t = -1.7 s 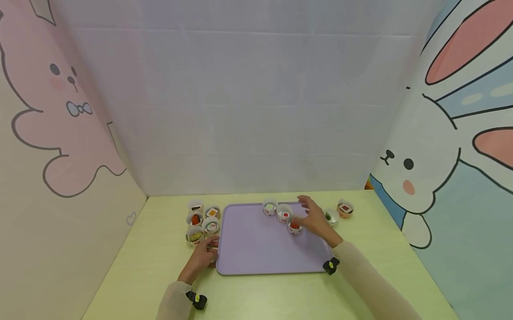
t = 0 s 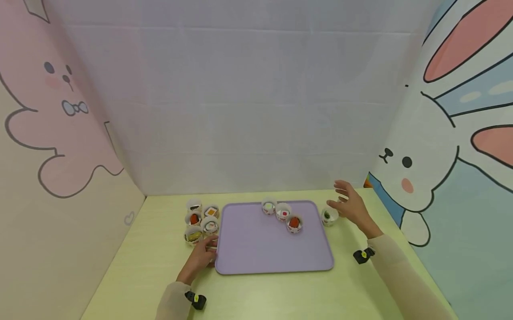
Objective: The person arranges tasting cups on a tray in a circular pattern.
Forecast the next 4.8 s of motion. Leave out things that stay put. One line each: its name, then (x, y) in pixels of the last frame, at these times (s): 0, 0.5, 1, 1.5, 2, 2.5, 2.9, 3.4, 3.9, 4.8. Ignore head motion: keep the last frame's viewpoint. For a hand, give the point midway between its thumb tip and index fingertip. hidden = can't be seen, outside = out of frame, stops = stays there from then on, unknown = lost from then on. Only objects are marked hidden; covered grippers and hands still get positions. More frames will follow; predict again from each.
right hand: (331, 191) (342, 193) (348, 197) (347, 202) (344, 202) (342, 204) (341, 206) (345, 203) (348, 198) (348, 197)

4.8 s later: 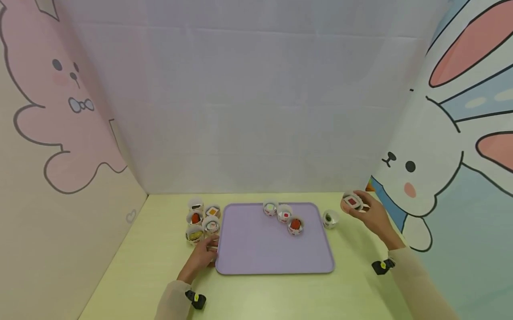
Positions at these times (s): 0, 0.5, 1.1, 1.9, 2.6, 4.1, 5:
pink cup with red-centered square sushi: (351, 203) (345, 209) (329, 220) (308, 234) (299, 241) (293, 240) (293, 240)
right hand: (350, 200) (343, 208) (326, 220) (304, 234) (295, 240) (295, 240) (303, 222)

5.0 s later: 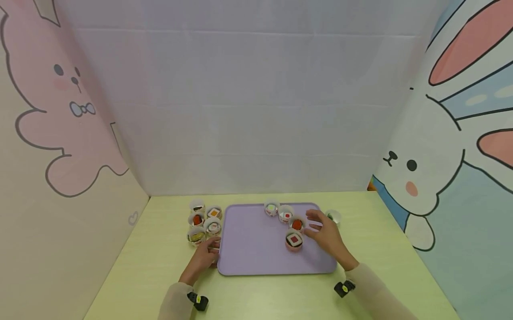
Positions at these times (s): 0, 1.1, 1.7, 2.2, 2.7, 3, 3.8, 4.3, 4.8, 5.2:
right hand: (304, 222) (331, 199) (343, 200) (342, 207) (336, 214) (332, 214) (330, 216) (332, 214) (332, 209) (327, 207)

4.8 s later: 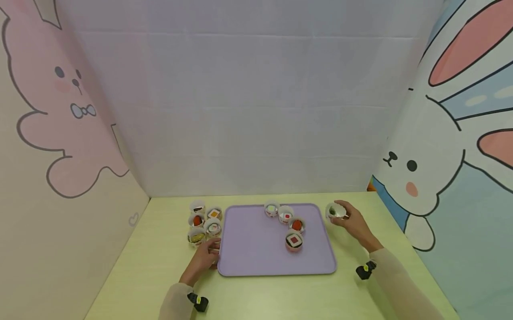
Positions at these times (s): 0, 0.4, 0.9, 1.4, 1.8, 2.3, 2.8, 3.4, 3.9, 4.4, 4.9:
white cup with green-topped sushi: (336, 212) (331, 209) (323, 212) (316, 220) (307, 229) (299, 239) (292, 249) (287, 258) (286, 259) (285, 258) (282, 255)
right hand: (331, 209) (327, 207) (318, 211) (311, 219) (303, 229) (293, 240) (287, 249) (282, 257) (283, 260) (285, 258) (287, 256)

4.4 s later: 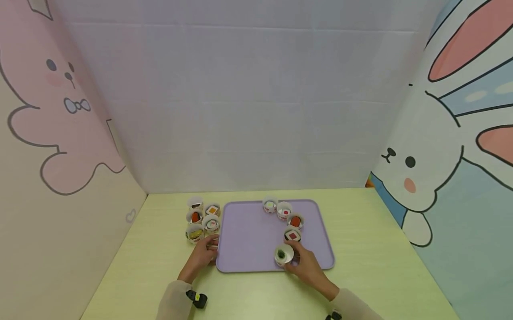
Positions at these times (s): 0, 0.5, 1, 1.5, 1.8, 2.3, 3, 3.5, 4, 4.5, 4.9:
right hand: (284, 255) (286, 253) (291, 248) (300, 235) (306, 228) (320, 220) (328, 223) (326, 226) (325, 227) stops

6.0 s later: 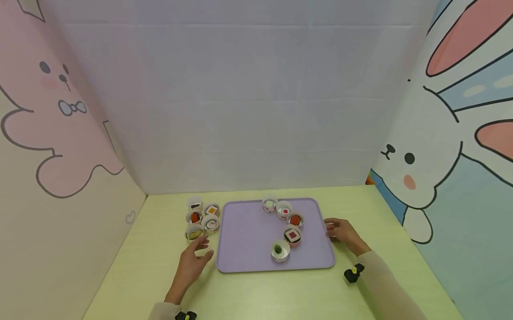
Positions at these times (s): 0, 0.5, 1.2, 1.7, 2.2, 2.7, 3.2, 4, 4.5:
white cup with yellow-topped sushi: (195, 234) (195, 234) (194, 234) (194, 234) (194, 234) (195, 235) (196, 238) (194, 235) (205, 228)
left hand: (209, 244) (194, 237) (189, 233) (190, 233) (194, 233) (194, 235) (195, 238) (196, 233) (207, 227)

